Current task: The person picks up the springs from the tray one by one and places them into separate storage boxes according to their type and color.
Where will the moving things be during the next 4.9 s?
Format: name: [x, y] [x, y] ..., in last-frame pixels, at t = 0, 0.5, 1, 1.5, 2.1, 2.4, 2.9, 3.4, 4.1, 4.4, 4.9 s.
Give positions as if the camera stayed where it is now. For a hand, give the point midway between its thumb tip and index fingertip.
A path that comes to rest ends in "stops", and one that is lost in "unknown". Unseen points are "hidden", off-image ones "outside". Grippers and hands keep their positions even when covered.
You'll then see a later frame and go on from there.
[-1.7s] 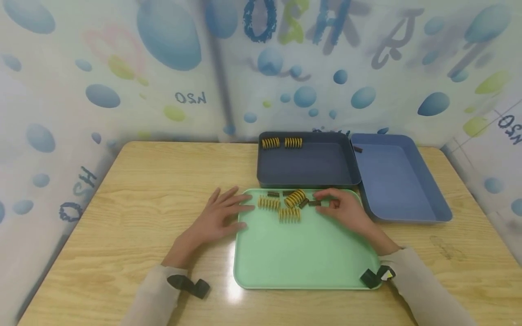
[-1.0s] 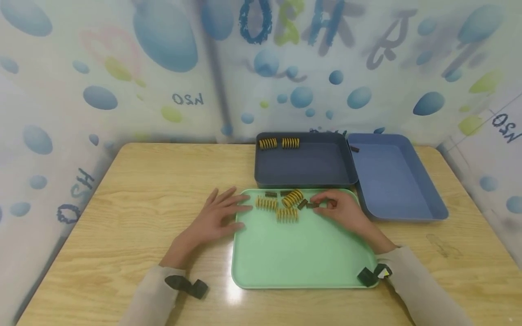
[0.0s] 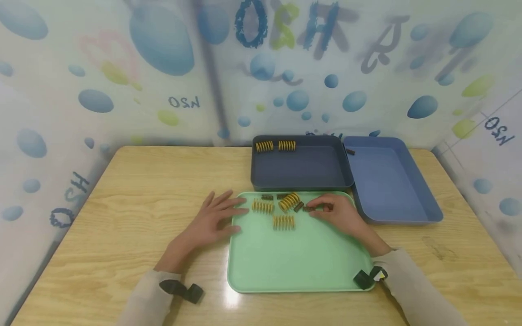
small dark brown spring: [308, 209] [309, 209] [309, 208] [312, 203] [335, 177] [347, 166] [359, 153] [368, 144] [365, 142] [364, 145] [361, 149]
right hand: [305, 210] [305, 210] [305, 209] [310, 203] [333, 179] [344, 168] [357, 155] [363, 146] [361, 142] [361, 145] [358, 149]

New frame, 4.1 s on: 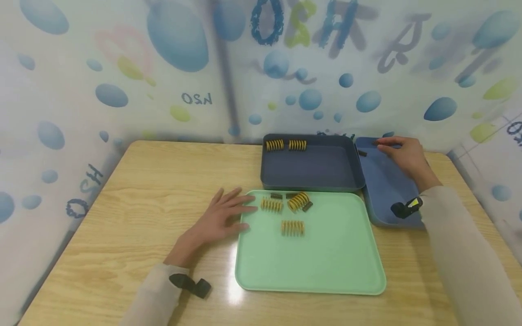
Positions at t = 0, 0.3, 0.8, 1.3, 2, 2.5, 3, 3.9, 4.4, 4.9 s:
small dark brown spring: [379, 143] [377, 146] [374, 150] [372, 152] [372, 151] stops
right hand: [374, 143] [374, 146] [371, 151] [370, 153] [371, 151] [373, 150] [372, 147] [351, 171] [326, 190] [302, 212]

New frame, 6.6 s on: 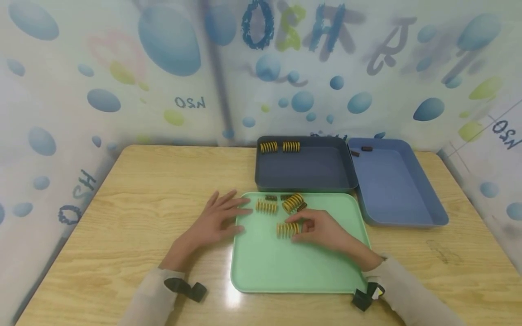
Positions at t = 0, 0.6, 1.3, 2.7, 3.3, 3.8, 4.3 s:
large yellow spring: [288, 229] [288, 229] [289, 225] [317, 160] [315, 152] stops
right hand: [285, 231] [285, 231] [286, 228] [313, 161] [312, 152] stops

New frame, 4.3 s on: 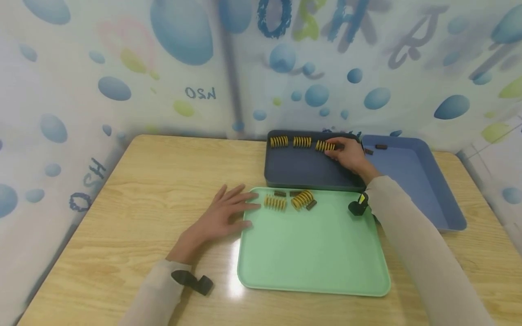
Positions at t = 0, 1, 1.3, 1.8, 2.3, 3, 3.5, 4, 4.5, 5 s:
right hand: [322, 146] [322, 143] [323, 141] [322, 146] [324, 144] [328, 167] [321, 190] [317, 200] [315, 202] [315, 205]

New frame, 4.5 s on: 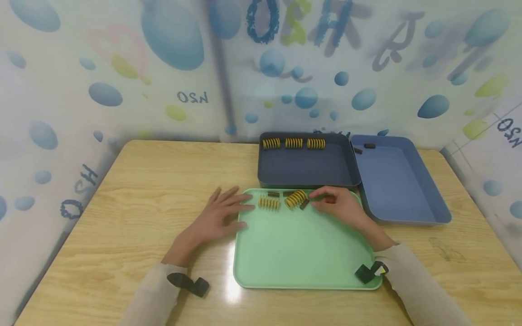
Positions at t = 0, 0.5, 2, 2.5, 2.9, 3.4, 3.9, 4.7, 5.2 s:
small dark brown spring: [304, 204] [305, 204] [309, 212] [309, 213] [309, 213] [311, 210] [333, 195] [372, 156] [380, 146]
right hand: [308, 201] [307, 203] [304, 214] [304, 214] [304, 213] [307, 212] [331, 195] [370, 158] [375, 147]

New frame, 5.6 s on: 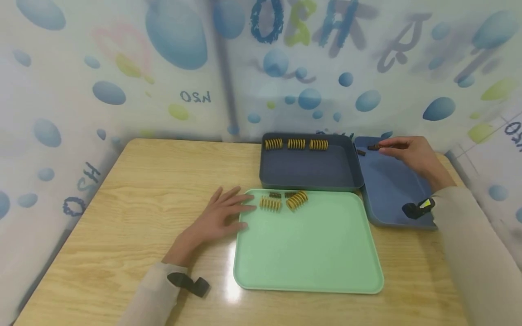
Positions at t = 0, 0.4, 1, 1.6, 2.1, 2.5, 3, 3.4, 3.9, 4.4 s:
small dark brown spring: [381, 147] [377, 149] [372, 154] [369, 152] stops
right hand: [376, 147] [373, 150] [368, 155] [366, 152] [370, 150] [372, 147] [370, 151] [349, 161] [315, 182] [301, 197]

